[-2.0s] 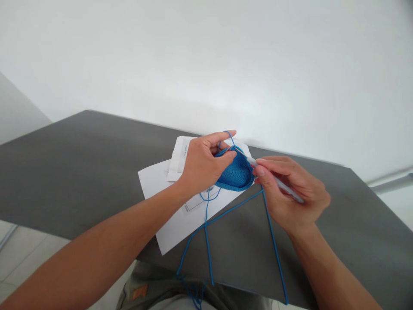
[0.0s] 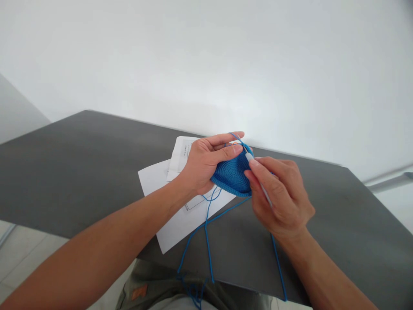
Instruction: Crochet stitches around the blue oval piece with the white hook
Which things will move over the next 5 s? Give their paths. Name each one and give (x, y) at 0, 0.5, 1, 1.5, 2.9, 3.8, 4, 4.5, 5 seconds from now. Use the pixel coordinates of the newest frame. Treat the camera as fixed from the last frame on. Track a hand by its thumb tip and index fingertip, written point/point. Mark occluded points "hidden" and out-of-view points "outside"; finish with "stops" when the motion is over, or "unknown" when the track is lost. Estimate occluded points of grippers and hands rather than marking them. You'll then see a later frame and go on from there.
blue oval crochet piece: (232, 173) (231, 173) (220, 169) (219, 171) (227, 177) (231, 173) stops
white crochet hook: (259, 178) (264, 175) (251, 169) (268, 178) (264, 165) (264, 174) (263, 176) (264, 178) (260, 180)
left hand: (249, 147)/(245, 136) (245, 153)/(242, 140) (233, 154)/(235, 146) (232, 156)/(233, 152) (239, 162)/(241, 155) (243, 150)/(238, 135) (243, 149)/(235, 125) (252, 151)/(246, 127) (244, 152)/(239, 128)
right hand: (248, 173)/(243, 163) (250, 175)/(248, 163) (256, 180)/(241, 172) (254, 177)/(247, 168) (263, 157)/(256, 158) (255, 164)/(255, 157) (251, 170)/(253, 159) (248, 176)/(257, 160) (247, 171)/(245, 157)

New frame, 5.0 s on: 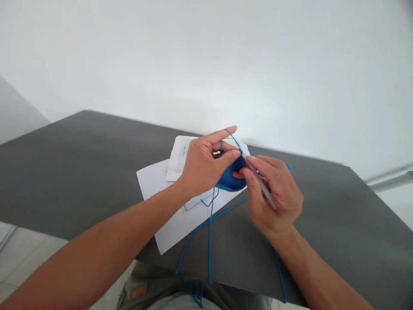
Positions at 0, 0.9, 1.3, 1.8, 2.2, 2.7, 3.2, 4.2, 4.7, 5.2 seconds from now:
blue oval crochet piece: (231, 174) (229, 176) (219, 179) (212, 183) (210, 185) (212, 185) (233, 184) (236, 180) (235, 188) (232, 188)
white crochet hook: (260, 182) (272, 177) (282, 174) (285, 177) (288, 180) (286, 172) (269, 165) (271, 172) (259, 174) (259, 171)
left hand: (244, 153)/(238, 128) (247, 154)/(245, 133) (237, 157)/(239, 140) (232, 163)/(237, 151) (231, 170)/(237, 158) (234, 167)/(238, 159) (247, 166)/(248, 155) (248, 163)/(245, 144) (248, 167)/(241, 150) (238, 171)/(237, 151)
right hand: (247, 172)/(245, 158) (251, 177)/(260, 158) (262, 173)/(265, 159) (263, 178)/(264, 166) (263, 181)/(264, 170) (276, 166)/(269, 164) (268, 156)/(260, 157) (257, 165)/(259, 157) (243, 169)/(248, 158) (242, 167)/(248, 160)

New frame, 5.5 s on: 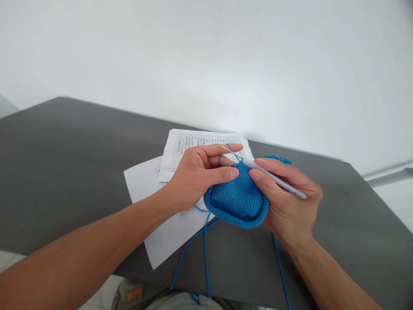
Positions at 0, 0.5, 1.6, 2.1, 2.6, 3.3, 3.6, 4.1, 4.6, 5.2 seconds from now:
blue oval crochet piece: (237, 198) (237, 193) (237, 198) (235, 198) (233, 197) (231, 198) (231, 198) (229, 196) (226, 192) (227, 190)
white crochet hook: (273, 177) (271, 176) (270, 175) (270, 177) (271, 181) (277, 180) (275, 179) (280, 181) (283, 181) (280, 183)
left hand: (246, 173)/(244, 149) (245, 175)/(244, 145) (242, 172)/(237, 141) (244, 167)/(237, 143) (243, 164)/(234, 143) (232, 163)/(231, 144) (230, 163)/(229, 145) (226, 166)/(226, 145) (223, 162)/(223, 142) (222, 160)/(223, 140)
right hand: (249, 171)/(260, 162) (248, 172)/(261, 162) (249, 168)/(259, 162) (247, 170)/(256, 162) (246, 177)/(252, 164) (249, 176)/(255, 164) (250, 175)/(258, 163) (253, 180)/(259, 169) (255, 179)/(256, 171) (252, 180)/(254, 170)

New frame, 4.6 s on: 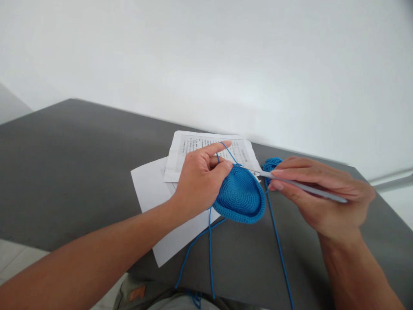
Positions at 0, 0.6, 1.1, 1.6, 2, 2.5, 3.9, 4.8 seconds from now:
blue oval crochet piece: (239, 194) (240, 193) (250, 195) (252, 192) (251, 191) (248, 189) (246, 194) (249, 202)
white crochet hook: (300, 185) (297, 187) (278, 181) (283, 180) (279, 184) (281, 185) (281, 196) (285, 200)
left hand: (237, 165)/(235, 144) (236, 163)/(235, 142) (247, 162)/(242, 142) (258, 172)/(242, 139) (247, 167)/(245, 139) (249, 160)/(243, 142) (245, 161)/(248, 139) (249, 164)/(251, 144)
right hand: (269, 182)/(273, 174) (265, 183)/(271, 173) (258, 174)/(262, 165) (261, 173)/(268, 163) (258, 176)/(262, 165) (258, 176)/(264, 166) (256, 181)/(249, 165) (261, 183)/(252, 170)

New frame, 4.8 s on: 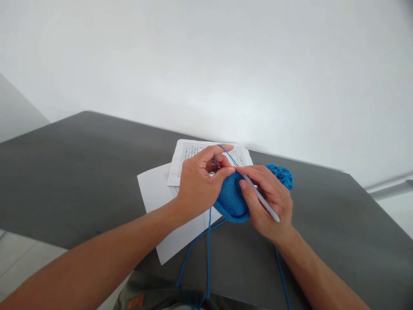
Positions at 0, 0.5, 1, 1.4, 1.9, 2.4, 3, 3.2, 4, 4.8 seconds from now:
blue oval crochet piece: (232, 197) (236, 204) (238, 203) (228, 195) (222, 194) (219, 197) (216, 199) (216, 199) (220, 198) (231, 197)
white crochet hook: (259, 195) (264, 201) (266, 197) (255, 197) (246, 197) (242, 200) (236, 202) (236, 203) (245, 195) (258, 191)
orange stitch marker: hidden hidden hidden hidden hidden (224, 173) (218, 178) (213, 180) (198, 180) hidden
left hand: (233, 167)/(234, 151) (234, 169)/(235, 171) (233, 169)/(238, 175) (233, 164)/(232, 144) (230, 168)/(226, 150) (227, 169)/(225, 153) (219, 176)/(223, 152) (215, 179)/(220, 154) (195, 176)/(206, 166) (239, 179)/(230, 149)
right hand: (242, 183)/(234, 171) (245, 183)/(235, 173) (246, 181)/(236, 172) (241, 184)/(232, 167) (235, 187)/(227, 169) (231, 189)/(226, 180) (227, 191)/(222, 187) (228, 191)/(222, 188) (231, 187)/(229, 182) (240, 181)/(245, 178)

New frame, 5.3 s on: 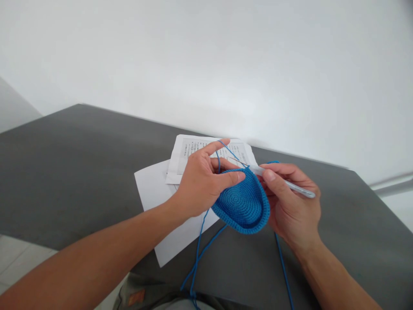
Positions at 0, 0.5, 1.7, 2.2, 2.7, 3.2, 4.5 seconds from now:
blue oval crochet piece: (242, 202) (238, 202) (232, 186) (229, 179) (234, 188) stops
white crochet hook: (281, 181) (295, 188) (287, 197) (263, 201) (291, 189) (289, 188) (291, 198)
left hand: (253, 180)/(230, 142) (250, 176)/(227, 143) (233, 166)/(221, 131) (230, 160)/(224, 130) (236, 166)/(227, 138) (236, 169)/(229, 143) (231, 166)/(226, 138)
right hand: (263, 171)/(265, 169) (268, 181)/(273, 174) (258, 186)/(256, 179) (246, 189)/(235, 185) (266, 177)/(269, 173) (269, 175)/(271, 170) (259, 186)/(263, 177)

